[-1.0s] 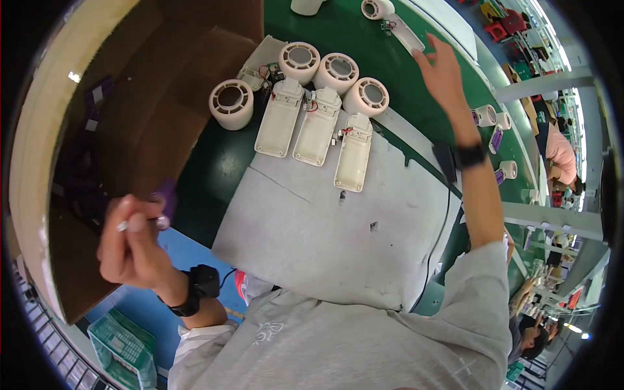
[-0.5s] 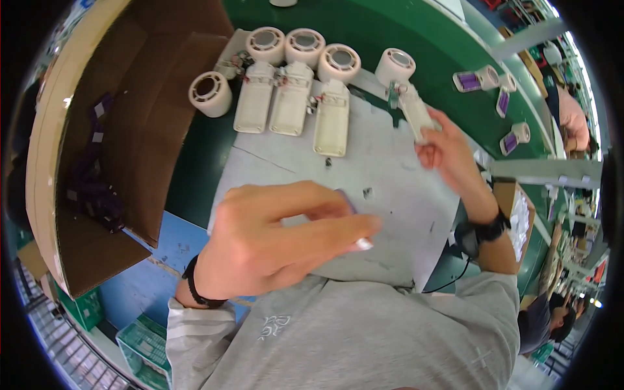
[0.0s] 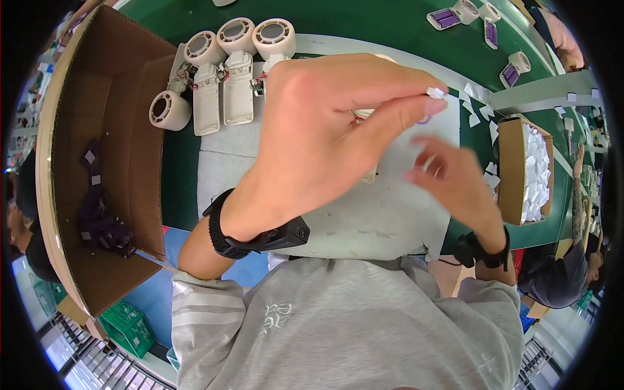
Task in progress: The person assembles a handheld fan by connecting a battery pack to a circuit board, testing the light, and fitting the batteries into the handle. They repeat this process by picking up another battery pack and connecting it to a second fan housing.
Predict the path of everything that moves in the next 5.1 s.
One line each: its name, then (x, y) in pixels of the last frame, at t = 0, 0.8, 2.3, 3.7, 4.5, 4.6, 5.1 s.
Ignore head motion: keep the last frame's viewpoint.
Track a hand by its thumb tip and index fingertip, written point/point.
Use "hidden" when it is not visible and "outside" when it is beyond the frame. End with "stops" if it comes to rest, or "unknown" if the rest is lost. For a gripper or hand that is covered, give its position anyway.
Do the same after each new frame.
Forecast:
white handheld fan housing: (369, 117) (403, 126) (395, 133) stops
purple battery pack with wire: (423, 118) (428, 152) (436, 156) (433, 157) (436, 154) (437, 151) (439, 159)
left hand: (418, 109)/(421, 94) (391, 156)/(393, 127) (377, 157)/(400, 124) (383, 145)/(385, 118) (391, 141)/(401, 124) (386, 144)/(399, 127) (388, 148)/(403, 137)
right hand: (408, 165)/(408, 137) (404, 142)/(408, 129) (402, 159)/(404, 142) (404, 143)/(410, 130) (406, 142)/(412, 129) (406, 142)/(414, 131) (441, 131)/(434, 130)

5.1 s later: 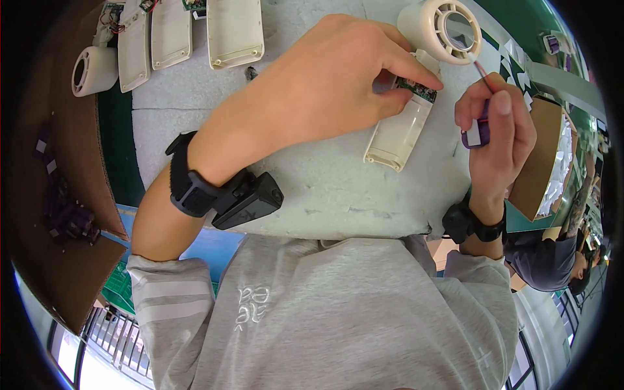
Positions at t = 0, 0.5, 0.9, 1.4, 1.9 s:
white handheld fan housing: (419, 83) (414, 68) stops
purple battery pack with wire: (477, 130) (468, 129) (457, 130) (446, 140) (451, 131)
left hand: (405, 96)/(430, 85) (402, 85)/(429, 68) (410, 91)/(429, 71) (406, 89)/(431, 70) (414, 82)/(431, 67)
right hand: (487, 92)/(475, 87) (430, 97)/(432, 90) (421, 101)/(424, 98) (412, 112)/(417, 112) (416, 103)/(420, 98)

